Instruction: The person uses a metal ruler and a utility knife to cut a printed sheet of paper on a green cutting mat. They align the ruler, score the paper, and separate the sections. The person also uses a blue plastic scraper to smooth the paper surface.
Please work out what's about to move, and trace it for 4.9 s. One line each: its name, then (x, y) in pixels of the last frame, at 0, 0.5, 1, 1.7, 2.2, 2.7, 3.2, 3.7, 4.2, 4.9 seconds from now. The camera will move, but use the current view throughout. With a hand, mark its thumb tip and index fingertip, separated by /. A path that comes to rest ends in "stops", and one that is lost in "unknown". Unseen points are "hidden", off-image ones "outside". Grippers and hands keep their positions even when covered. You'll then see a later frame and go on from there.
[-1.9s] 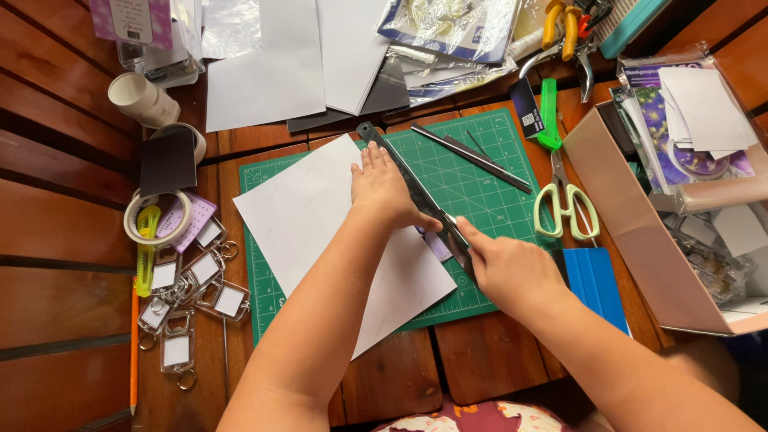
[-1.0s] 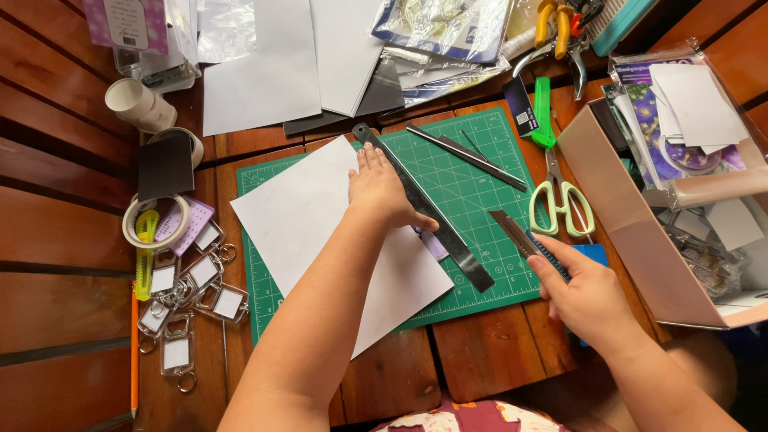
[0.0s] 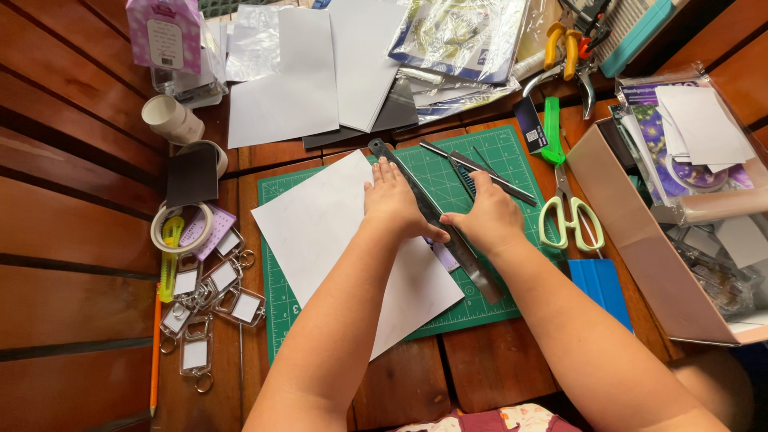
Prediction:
blue and black utility knife: (468, 182) (503, 153) (492, 190) (503, 197) stops
metal ruler: (434, 217) (436, 219) (435, 218) (432, 207) (451, 187) (579, 211) (588, 209) stops
white-backed printed paper sheet: (350, 252) (350, 252) (349, 252) (359, 260) (359, 259) (356, 259) (354, 255) (349, 258) (341, 261) (340, 267)
blue plastic scraper: (600, 293) (600, 293) (600, 293) (600, 293) (600, 293) (600, 293) (604, 312) (617, 338) (639, 325) (435, 241)
thin trimmed paper strip: (434, 204) (461, 172) stops
left hand: (450, 242)/(392, 165) (450, 242)/(392, 165) (448, 244)/(390, 167) (348, 275)/(292, 246) (335, 273)/(266, 242) (364, 236)/(331, 211) (440, 263)/(433, 227) (431, 259)/(412, 220) (422, 267)/(400, 219) (415, 279)/(381, 216)
right hand: (445, 219)/(473, 178) (494, 180)/(509, 155) (488, 208)/(501, 181) (473, 274)/(473, 236) (496, 271)/(486, 246) (614, 289)/(623, 249) (582, 340)/(630, 289) (620, 360)/(706, 272) (649, 359)/(669, 263) (444, 219)/(437, 223)

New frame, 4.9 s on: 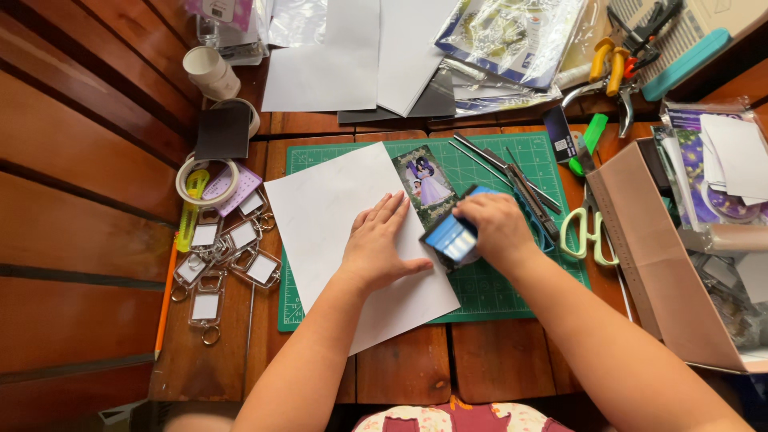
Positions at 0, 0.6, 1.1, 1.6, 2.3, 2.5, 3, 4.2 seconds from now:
white-backed printed paper sheet: (360, 244) (362, 245) (362, 245) (362, 245) (368, 250) (369, 250) (366, 250) (320, 351)
blue plastic scraper: (458, 233) (440, 195) (435, 185) (426, 166) (454, 158) (440, 161) (454, 156) (368, 188)
right hand: (467, 214)/(459, 217) (454, 176)/(446, 182) (454, 166)/(442, 173) (449, 151)/(437, 156) (453, 159)/(471, 124) (442, 160)/(461, 120) (454, 155)/(477, 117) (373, 196)/(386, 147)

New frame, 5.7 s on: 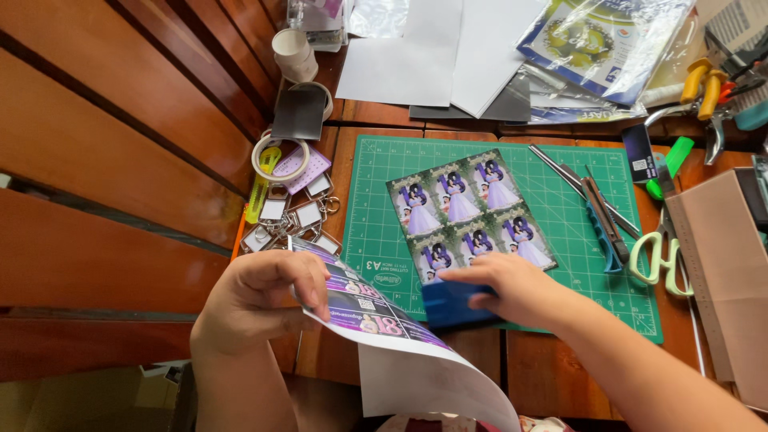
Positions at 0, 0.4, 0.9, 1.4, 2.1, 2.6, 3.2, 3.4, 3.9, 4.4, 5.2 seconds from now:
metal ruler: (692, 258) (692, 258) (692, 258) (692, 258) (692, 258) (692, 258) (692, 258) (692, 258) (709, 239) (723, 232) (464, 228)
white-backed printed paper sheet: (396, 354) (455, 322) (612, 300) (715, 304) (578, 193) (528, 171) stops
sheet of purple dress photos: (470, 224) (470, 224) (470, 224) (473, 233) (435, 216) stops
blue plastic scraper: (461, 301) (619, 358) (636, 365) stops
left hand: (325, 327)/(309, 307) (497, 210)/(489, 199) (688, 184)/(700, 141) (490, 210)/(452, 157) (405, 205)/(356, 187) (420, 212)/(366, 178) (429, 210)/(412, 171) (437, 204)/(420, 174) (437, 201)/(415, 173) (437, 202)/(416, 175) (470, 222)/(430, 177)
right hand: (471, 304)/(449, 272) (609, 348)/(621, 329) (643, 332)/(648, 323) (762, 368)/outside (645, 165)/(661, 136) (561, 127)/(574, 100) (649, 198)/(659, 169) (653, 242)/(652, 229) (705, 284)/(688, 266) (746, 316)/(718, 268) (470, 271)/(467, 244)

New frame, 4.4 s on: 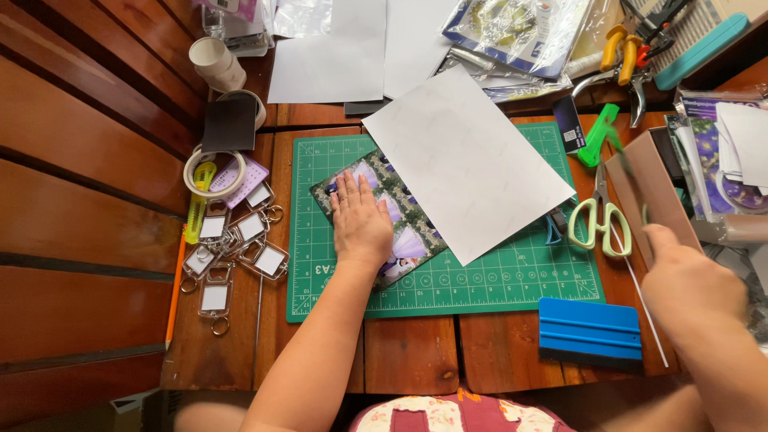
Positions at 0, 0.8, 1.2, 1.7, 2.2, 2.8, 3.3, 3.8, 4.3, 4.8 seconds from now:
metal ruler: (636, 198) (398, 225) (401, 224) (398, 211) (390, 201) (389, 203) (387, 196) (394, 196) stops
left hand: (382, 199)/(359, 174) (414, 216)/(372, 175) (408, 225)/(371, 176) (404, 236)/(363, 168) (405, 235)/(363, 167) unknown
right hand: (678, 271)/(652, 229) (422, 264)/(417, 237) (438, 312)/(439, 269) (446, 314)/(441, 273) (445, 312)/(440, 272) (444, 311)/(441, 270) (444, 312)/(441, 270) (445, 308)/(444, 274) stops

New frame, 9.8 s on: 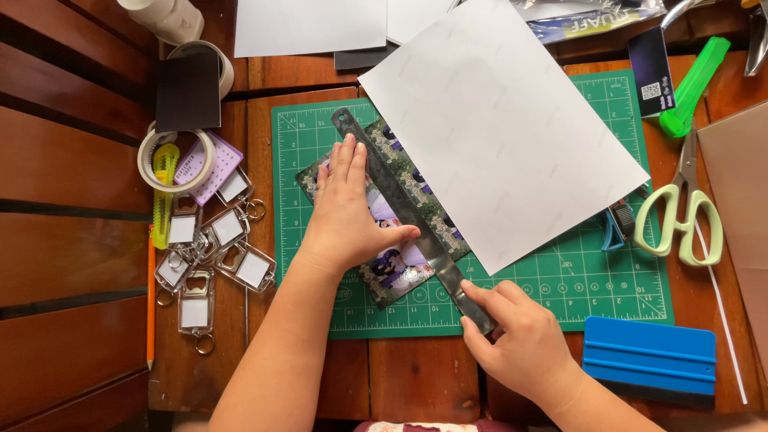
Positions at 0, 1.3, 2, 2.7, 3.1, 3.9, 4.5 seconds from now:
blue and black utility knife: (617, 226) (621, 209) (740, 278) (656, 250) (645, 216) (411, 159) (386, 160)
left hand: (418, 233)/(360, 145) (433, 256)/(360, 151) (431, 253)/(359, 146) unknown
right hand: (468, 320)/(463, 285) (601, 214)/(633, 193) (743, 331)/(712, 262) (671, 291)/(652, 226) (658, 243)/(661, 258) (419, 179)/(416, 132) (396, 178)/(390, 139)

